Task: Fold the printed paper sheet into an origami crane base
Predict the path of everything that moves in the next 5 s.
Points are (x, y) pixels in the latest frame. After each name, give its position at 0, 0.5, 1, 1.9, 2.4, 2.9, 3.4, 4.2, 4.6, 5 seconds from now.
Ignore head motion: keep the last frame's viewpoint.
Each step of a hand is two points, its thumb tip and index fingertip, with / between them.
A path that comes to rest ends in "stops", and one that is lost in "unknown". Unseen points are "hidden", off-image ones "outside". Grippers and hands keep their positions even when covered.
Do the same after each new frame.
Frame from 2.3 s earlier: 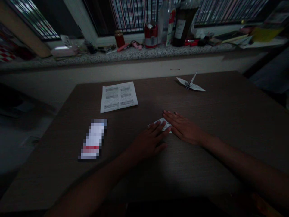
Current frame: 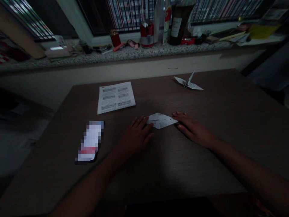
partly folded printed origami paper: (159, 121) (157, 122) (157, 122) (158, 122) (159, 125) (160, 124) (160, 126) stops
left hand: (154, 135)/(154, 125) (159, 138)/(162, 124) (159, 137)/(161, 124) (157, 135)/(160, 125) (152, 133)/(156, 124) (151, 129)/(155, 125) (155, 135)/(160, 129) (156, 138)/(161, 131) (156, 140)/(161, 131) (158, 138)/(160, 133)
right hand: (178, 127)/(171, 115) (176, 133)/(168, 124) (174, 135)/(166, 125) (174, 135)/(167, 128) (176, 129)/(170, 126) (179, 126)/(174, 124) (177, 130)/(170, 127) (167, 135)/(161, 131) (167, 134)/(160, 131) (167, 133)/(163, 133)

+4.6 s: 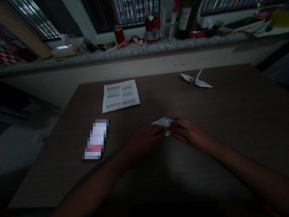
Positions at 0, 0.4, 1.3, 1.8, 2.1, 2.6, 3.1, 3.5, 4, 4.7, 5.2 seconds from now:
left hand: (161, 139)/(167, 131) (164, 137)/(166, 133) (163, 129)/(163, 129) (163, 134)/(164, 132) (163, 130)/(163, 130) (164, 127)/(162, 128) (161, 131)/(164, 129) (162, 139)/(166, 131) (162, 139)/(166, 131) (161, 141)/(166, 131) (160, 142)/(164, 129)
right hand: (173, 134)/(165, 130) (173, 133)/(169, 132) (171, 130)/(170, 129) (172, 132)/(170, 132) (171, 130)/(170, 131) (171, 131)/(168, 131) (172, 131)/(167, 130) (173, 134)/(167, 131) (174, 135)/(167, 132) (173, 143)/(167, 132) (173, 144)/(168, 130)

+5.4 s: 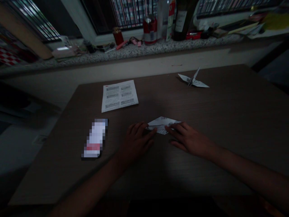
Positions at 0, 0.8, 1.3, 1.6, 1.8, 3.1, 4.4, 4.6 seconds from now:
left hand: (151, 140)/(157, 129) (151, 143)/(155, 130) (149, 143)/(153, 130) (151, 145)/(152, 130) (155, 147)/(159, 131) (159, 136)/(163, 128) (162, 134)/(164, 132) (163, 136)/(164, 132)
right hand: (171, 143)/(166, 128) (178, 138)/(170, 128) (178, 139)/(169, 127) (177, 140)/(169, 128) (175, 141)/(168, 129) (174, 131)/(165, 127) (171, 135)/(168, 132) (171, 133)/(168, 132)

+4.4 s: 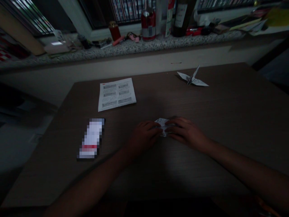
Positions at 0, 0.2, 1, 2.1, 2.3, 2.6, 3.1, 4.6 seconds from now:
left hand: (159, 134)/(162, 132) (161, 136)/(162, 132) (161, 134)/(162, 132) (159, 137)/(163, 132) (158, 138)/(164, 131) (159, 138)/(164, 131) (158, 140)/(165, 131) (157, 141)/(163, 132)

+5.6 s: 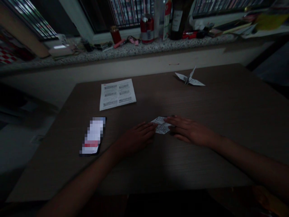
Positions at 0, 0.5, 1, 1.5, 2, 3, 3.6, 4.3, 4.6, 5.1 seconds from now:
left hand: (152, 141)/(158, 132) (155, 136)/(158, 132) (153, 133)/(157, 131) (154, 133)/(156, 130) (155, 134)/(157, 128) (153, 124)/(155, 121) (156, 135)/(161, 128) (152, 131)/(159, 125) (156, 131)/(159, 126) (157, 128)/(158, 126)
right hand: (175, 136)/(168, 130) (173, 133)/(167, 130) (172, 130)/(167, 130) (172, 130)/(168, 129) (171, 131)/(167, 129) (173, 119)/(171, 121) (170, 120)/(168, 119) (168, 130)/(163, 127) stops

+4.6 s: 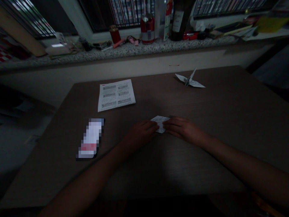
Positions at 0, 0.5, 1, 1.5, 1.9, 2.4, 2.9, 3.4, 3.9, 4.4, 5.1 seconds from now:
left hand: (156, 133)/(159, 129) (156, 130)/(158, 128) (155, 128)/(158, 126) (154, 132)/(159, 128) (155, 134)/(160, 127) (154, 135)/(160, 129) (153, 136)/(160, 129) (154, 136)/(160, 129) (153, 136)/(159, 129) (149, 138)/(157, 129) (149, 135)/(154, 128)
right hand: (167, 132)/(162, 129) (167, 130)/(163, 130) (167, 128)/(164, 127) (167, 129)/(163, 125) (168, 132)/(162, 127) (168, 134)/(162, 127) (168, 134)/(160, 127) (169, 134)/(160, 128) (169, 135)/(161, 128) (170, 135)/(161, 127) (175, 132)/(167, 127)

